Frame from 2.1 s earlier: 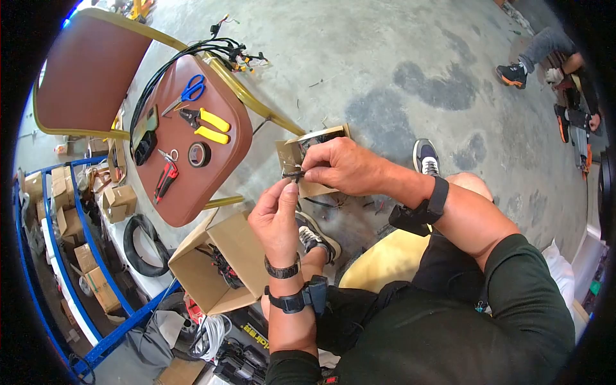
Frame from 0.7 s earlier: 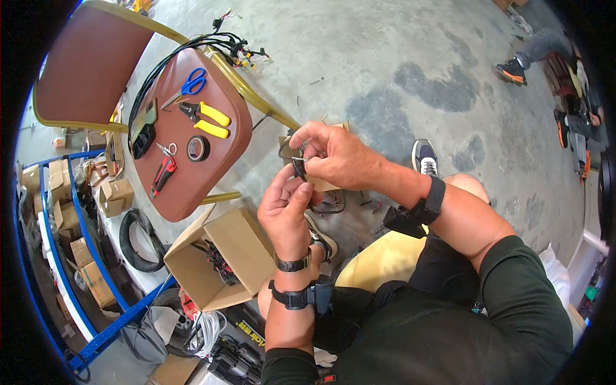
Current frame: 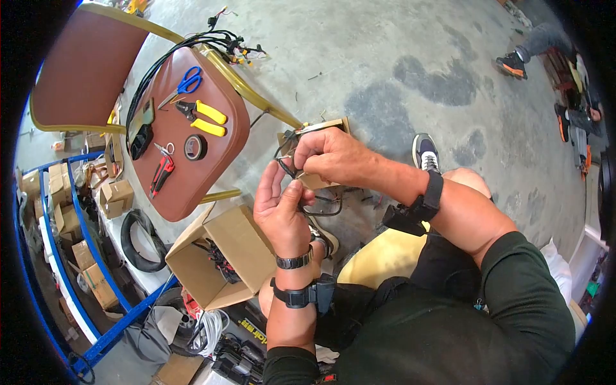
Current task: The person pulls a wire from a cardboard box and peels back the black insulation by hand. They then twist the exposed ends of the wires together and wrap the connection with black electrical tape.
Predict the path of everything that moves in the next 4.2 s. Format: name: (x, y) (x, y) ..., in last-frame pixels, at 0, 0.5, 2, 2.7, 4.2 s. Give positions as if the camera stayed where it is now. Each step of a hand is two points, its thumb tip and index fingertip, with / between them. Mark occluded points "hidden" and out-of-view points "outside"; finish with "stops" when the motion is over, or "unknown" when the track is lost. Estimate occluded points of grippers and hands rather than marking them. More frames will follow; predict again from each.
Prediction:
black spliced cable with connectors: (289, 169) (291, 173) (297, 167) (303, 169) (297, 167)
left hand: (295, 184)/(274, 161) (305, 179)/(285, 158) (310, 179)/(286, 159) (313, 181)/(294, 160) (303, 180)/(283, 158)
right hand: (308, 165)/(299, 165) (298, 171)/(300, 173) (300, 160)/(306, 170) (311, 164)/(315, 170) (305, 163)/(304, 166)

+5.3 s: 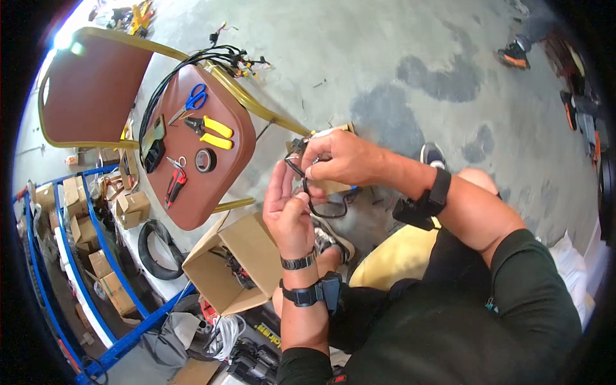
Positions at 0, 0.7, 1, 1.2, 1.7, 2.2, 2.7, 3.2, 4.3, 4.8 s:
black spliced cable with connectors: (296, 169) (307, 162) (303, 166) (336, 206) (360, 243) (364, 246) (356, 226) (340, 207) (325, 176) (325, 174)
left hand: (304, 196)/(285, 160) (307, 173)/(296, 156) (298, 177)/(298, 169) (328, 219)/(327, 217) (348, 255)/(344, 253) (349, 260)/(346, 256) (342, 236)/(342, 226) (330, 217)/(332, 216) (311, 180)/(315, 189) (316, 182)/(316, 183)
right hand: (314, 172)/(311, 170) (326, 163)/(310, 156) (315, 166)/(301, 158) (345, 204)/(351, 201) (374, 239)/(384, 234) (380, 241)/(389, 236) (369, 217)/(375, 216) (354, 202)/(353, 202) (338, 177)/(333, 178) (336, 172)/(330, 175)

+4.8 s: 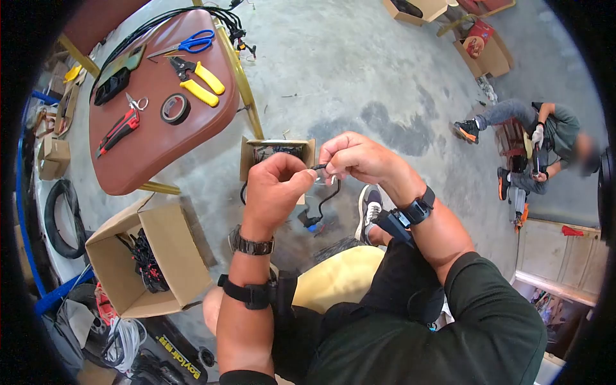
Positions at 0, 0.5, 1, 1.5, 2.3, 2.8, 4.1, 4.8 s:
black spliced cable with connectors: (319, 167) (319, 168) (316, 165) (317, 167) (322, 166) (317, 164) (309, 158) (303, 155)
left hand: (308, 173)/(306, 173) (307, 171)/(306, 167) (309, 171)/(310, 164) (308, 173)/(309, 166) (313, 171)/(313, 168) (305, 168)/(306, 156) (300, 164)/(306, 157) (290, 162)/(297, 158)
right hand: (330, 169)/(323, 170) (329, 176)/(322, 177) (329, 169)/(325, 170) (331, 170)/(327, 174) (334, 168)/(331, 175) (331, 169)/(327, 167) (337, 142)/(322, 124) (320, 139)/(314, 141)

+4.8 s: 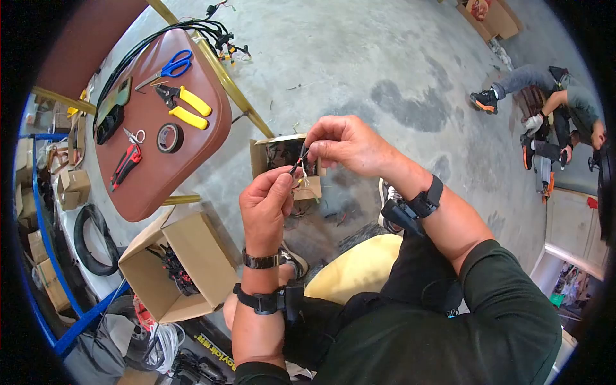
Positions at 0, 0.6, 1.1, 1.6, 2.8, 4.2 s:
black spliced cable with connectors: (297, 165) (302, 165) (304, 174) (288, 176) (303, 178) (288, 179)
left hand: (284, 175)/(293, 169) (295, 175)/(298, 173) (296, 183)/(298, 181) (276, 186)/(283, 187) (290, 193)/(290, 175) (282, 183)/(285, 167)
right hand: (312, 145)/(308, 147) (317, 134)/(315, 136) (316, 169)/(314, 161) (340, 122)/(337, 119) (321, 167)/(315, 166) (299, 179)/(301, 173)

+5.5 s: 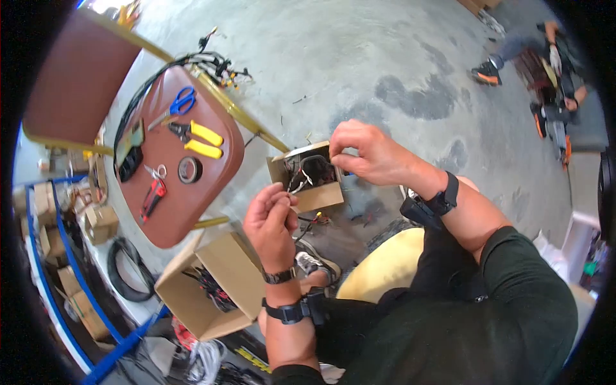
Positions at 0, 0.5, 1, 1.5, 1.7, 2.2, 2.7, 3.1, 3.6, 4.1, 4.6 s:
black spliced cable with connectors: (296, 183) (306, 182) (308, 183) (308, 183) (309, 182) (312, 185) (313, 186) (310, 186) (310, 183) (310, 185) (304, 186)
left hand: (284, 201)/(277, 184) (300, 198)/(294, 185) (312, 198)/(308, 192) (306, 195)/(308, 190) (308, 195)/(311, 193) (313, 200)/(313, 196) (313, 197)/(311, 193) (316, 199)/(312, 189) (305, 196)/(304, 185) (309, 195)/(306, 188) (296, 197)/(297, 191)
right hand: (341, 159)/(340, 156) (316, 175)/(303, 163) (320, 178)/(305, 167) (319, 179)/(304, 169) (319, 181)/(305, 172) (322, 182)/(305, 174) (318, 182)/(309, 177) (320, 179)/(308, 173) (320, 176)/(308, 170) (319, 179)/(303, 177) (314, 183)/(306, 172)

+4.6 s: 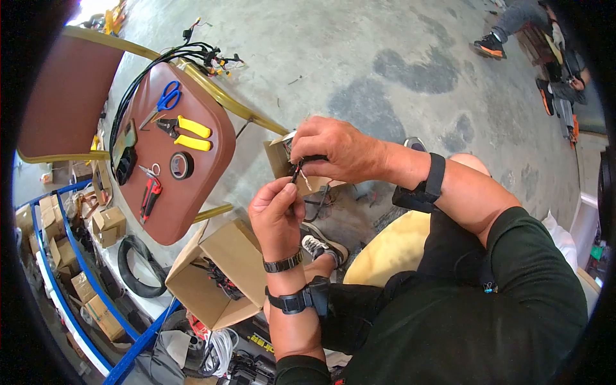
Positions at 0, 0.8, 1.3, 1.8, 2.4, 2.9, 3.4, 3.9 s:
black spliced cable with connectors: (296, 173) (277, 180) (295, 180) (301, 184) (302, 186) (292, 179) (292, 171) (291, 170)
left hand: (288, 186)/(290, 179) (267, 190)/(278, 180) (288, 187)/(289, 182) (290, 192)/(295, 188) (293, 192)/(300, 190) (282, 195)/(290, 178) (283, 191)/(280, 174) (282, 193)/(276, 174)
right hand: (307, 169)/(297, 158) (289, 168)/(296, 173) (304, 178)/(306, 174) (310, 182)/(313, 179) (310, 181)/(311, 176) (304, 169)/(311, 176) (301, 154)/(310, 166) (299, 152)/(311, 162)

